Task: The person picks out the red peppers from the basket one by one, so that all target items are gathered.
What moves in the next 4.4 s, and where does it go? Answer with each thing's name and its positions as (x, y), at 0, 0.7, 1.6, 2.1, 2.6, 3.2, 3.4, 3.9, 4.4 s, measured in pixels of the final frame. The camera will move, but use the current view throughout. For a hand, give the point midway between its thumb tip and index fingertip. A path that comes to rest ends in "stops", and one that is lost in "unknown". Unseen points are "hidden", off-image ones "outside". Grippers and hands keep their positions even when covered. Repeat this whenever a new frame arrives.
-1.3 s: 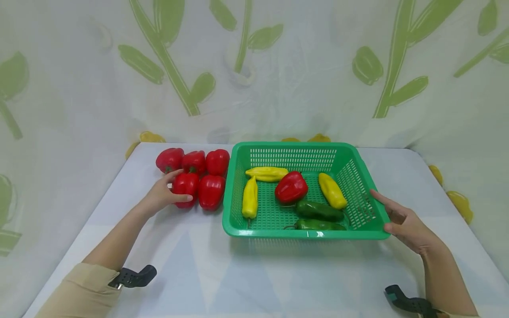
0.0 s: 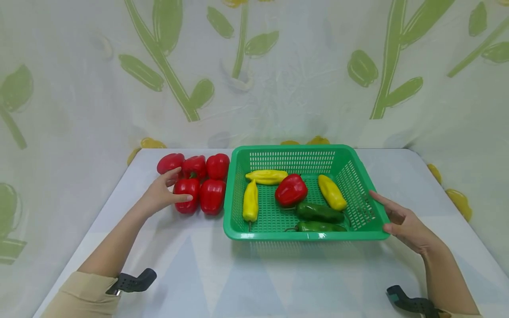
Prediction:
left hand: (184, 183) (198, 169) (239, 168) (258, 167) (277, 167) (291, 174) (293, 177) (295, 187) (294, 191)

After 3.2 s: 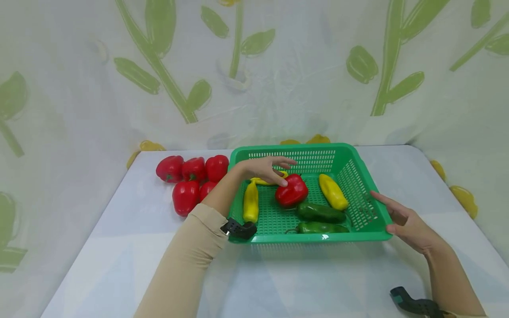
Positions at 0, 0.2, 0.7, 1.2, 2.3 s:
left hand: (290, 174) (292, 177) (295, 187) (294, 192) (291, 187)

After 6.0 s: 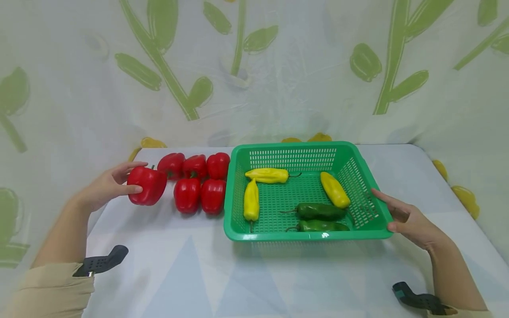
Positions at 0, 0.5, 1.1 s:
red bell pepper: (147, 185) (156, 192) (161, 194)
left hand: (142, 178) (150, 185) (155, 185)

